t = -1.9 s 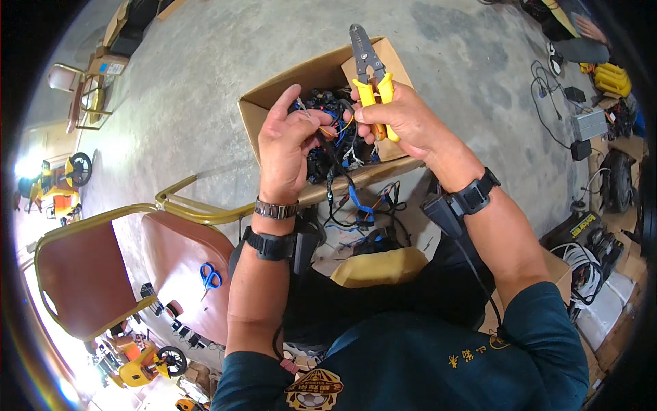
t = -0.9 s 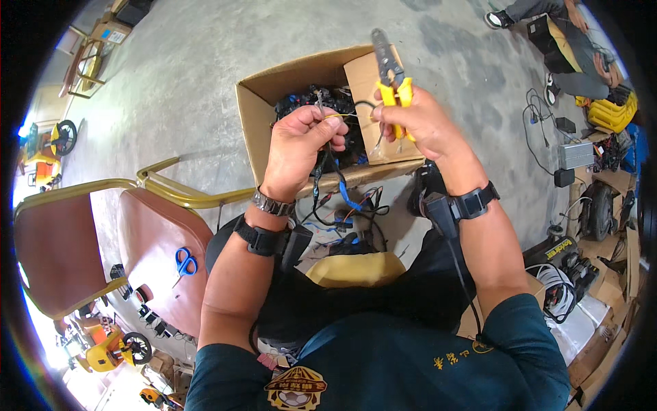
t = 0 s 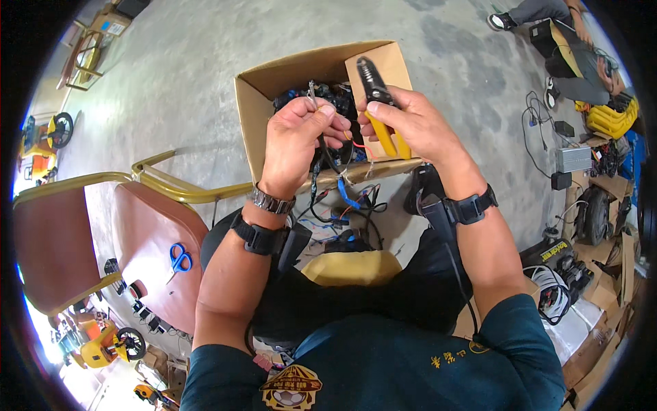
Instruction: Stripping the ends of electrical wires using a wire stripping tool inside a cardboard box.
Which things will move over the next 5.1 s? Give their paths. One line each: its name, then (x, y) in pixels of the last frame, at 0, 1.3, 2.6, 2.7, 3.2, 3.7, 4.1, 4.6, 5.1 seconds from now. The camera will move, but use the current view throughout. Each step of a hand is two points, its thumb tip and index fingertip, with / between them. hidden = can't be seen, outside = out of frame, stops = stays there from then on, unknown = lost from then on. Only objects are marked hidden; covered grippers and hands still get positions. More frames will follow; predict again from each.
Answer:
yellow-handled wire stripper: (380, 105) (380, 168) stops
black wire harness with colored leads: (327, 156) (327, 166) (330, 179) stops
left hand: (326, 108)/(333, 111) (334, 113)/(340, 117) (345, 112)/(346, 117) (344, 110)/(346, 115) (343, 109)/(345, 111) (344, 112)/(344, 113) (339, 110)/(340, 111) (346, 111)/(346, 112) (338, 110)/(344, 117)
right hand: (370, 110)/(361, 102) (386, 131)/(381, 122) (357, 129)/(359, 131) (357, 130)/(362, 131) (357, 128)/(351, 131) (356, 132)/(356, 132) (356, 126)/(360, 125) (362, 114)/(356, 123) (361, 127)/(359, 133)

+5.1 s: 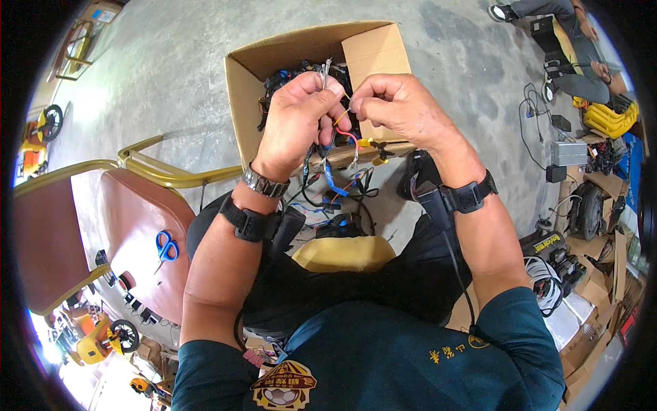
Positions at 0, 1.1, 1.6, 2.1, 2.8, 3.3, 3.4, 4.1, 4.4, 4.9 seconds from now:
yellow-handled wire stripper: (378, 148) (378, 148) (378, 148) (378, 146) (405, 104) (331, 126) (317, 123) (368, 72) (358, 90) (350, 91)
black wire harness with colored leads: (323, 158) (328, 163) (324, 161) (320, 155) (326, 155) (312, 172) (312, 168) (317, 147) stops
left hand: (335, 86)/(341, 94) (349, 102)/(348, 101) (346, 100)/(345, 100) (339, 91)/(339, 92) (349, 101)/(348, 97) (366, 91)/(361, 106) (362, 88)/(356, 101) (326, 84)/(329, 78) stops
right hand: (358, 105)/(356, 111) (358, 110)/(362, 103) (394, 124)/(389, 117) (376, 160)/(386, 163) (401, 106)/(398, 124) (391, 106)/(390, 119) (401, 104)/(384, 105) (378, 108)/(361, 105) (364, 124)/(370, 131) (352, 123)/(359, 133)

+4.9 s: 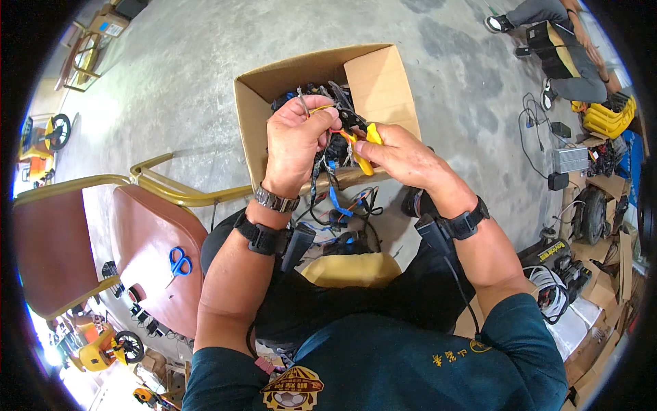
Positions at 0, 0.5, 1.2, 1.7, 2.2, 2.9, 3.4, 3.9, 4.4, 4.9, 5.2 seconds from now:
right hand: (357, 147)/(364, 156) (359, 147)/(367, 151) (358, 147)/(366, 149) (358, 147)/(367, 148) (358, 144)/(369, 147) (359, 149)/(365, 148) (367, 149)/(363, 140) (359, 148)/(366, 148) (358, 151)/(367, 146) stops

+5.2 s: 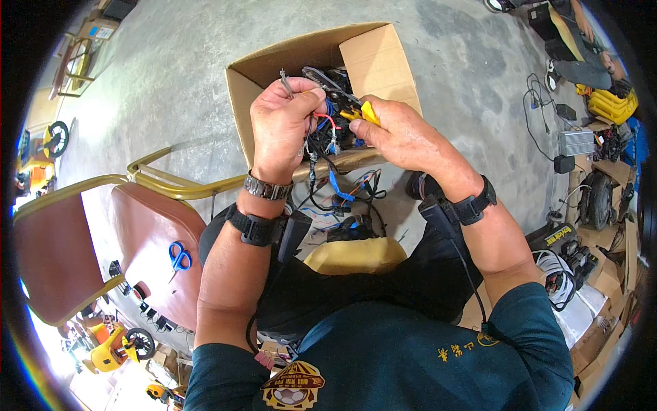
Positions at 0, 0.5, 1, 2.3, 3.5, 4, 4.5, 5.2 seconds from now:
yellow-handled wire stripper: (350, 103) (349, 100) (357, 100) (359, 114) (359, 108) stops
left hand: (319, 91)/(316, 89) (316, 91)/(314, 88) (325, 96)/(324, 94) (335, 100)/(335, 97) (329, 98)/(329, 94) (324, 95)/(324, 92) (332, 97)/(332, 96) (326, 93)/(328, 91)
right hand: (352, 127)/(366, 122) (352, 123)/(366, 120) (370, 120)/(366, 107) (361, 141)/(355, 131) (357, 128)/(368, 125) (356, 117)/(364, 116) (364, 120)/(358, 109) (353, 120)/(342, 122)

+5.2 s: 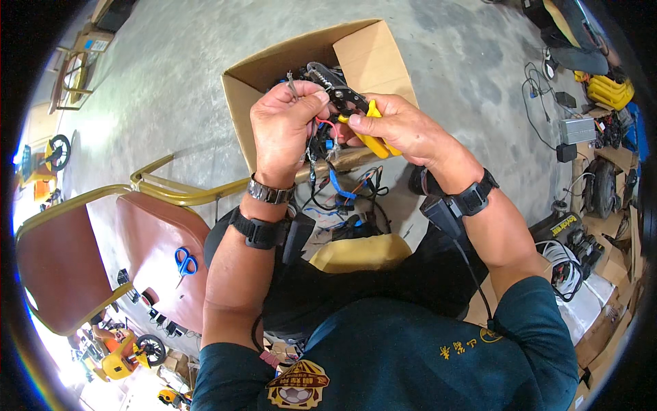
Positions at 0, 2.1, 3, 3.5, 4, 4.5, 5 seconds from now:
right hand: (349, 118)/(339, 121) (352, 121)/(353, 120) (356, 126)/(349, 120) (358, 125)/(352, 117) (349, 119)/(344, 107) (352, 127)/(342, 119) (360, 126)/(352, 114)

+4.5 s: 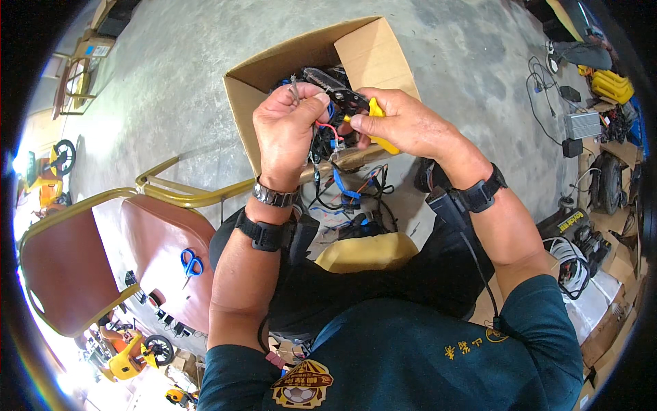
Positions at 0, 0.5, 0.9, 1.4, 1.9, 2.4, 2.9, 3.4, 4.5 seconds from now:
yellow-handled wire stripper: (353, 104) (355, 104) (353, 99) (356, 101) (430, 43) (384, 106) (346, 117) (381, 152) (377, 201)
black wire harness with colored leads: (328, 161) (329, 161) (328, 160) (329, 162) (317, 161) (298, 153) (304, 135) (328, 220) (331, 273)
left hand: (321, 98)/(322, 95) (325, 99)/(327, 97) (323, 98)/(324, 93) (324, 98)/(325, 97) (291, 93)/(292, 90) (270, 95)/(273, 97) (289, 84)/(291, 79) (308, 164)/(307, 162) (322, 233)/(323, 228)
right hand: (354, 127)/(343, 118) (362, 125)/(354, 114) (357, 115)/(351, 102) (356, 122)/(348, 116) (411, 56)/(408, 39) (388, 128)/(383, 118) (358, 132)/(355, 125) (380, 159)/(376, 151) (381, 199)/(372, 192)

